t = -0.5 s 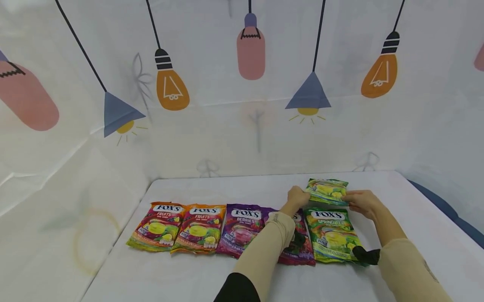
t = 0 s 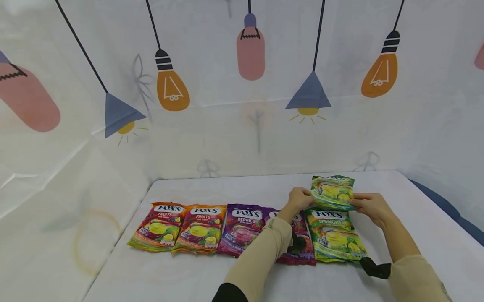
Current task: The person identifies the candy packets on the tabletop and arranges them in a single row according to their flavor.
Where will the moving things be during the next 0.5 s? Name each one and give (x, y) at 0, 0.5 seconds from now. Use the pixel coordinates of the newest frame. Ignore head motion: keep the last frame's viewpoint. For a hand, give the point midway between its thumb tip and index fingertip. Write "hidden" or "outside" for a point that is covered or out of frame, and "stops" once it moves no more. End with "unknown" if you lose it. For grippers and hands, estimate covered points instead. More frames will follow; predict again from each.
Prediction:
green Fox's candy packet: (332, 193) (348, 195)
left hand: (316, 200) (333, 204)
right hand: (354, 199) (372, 204)

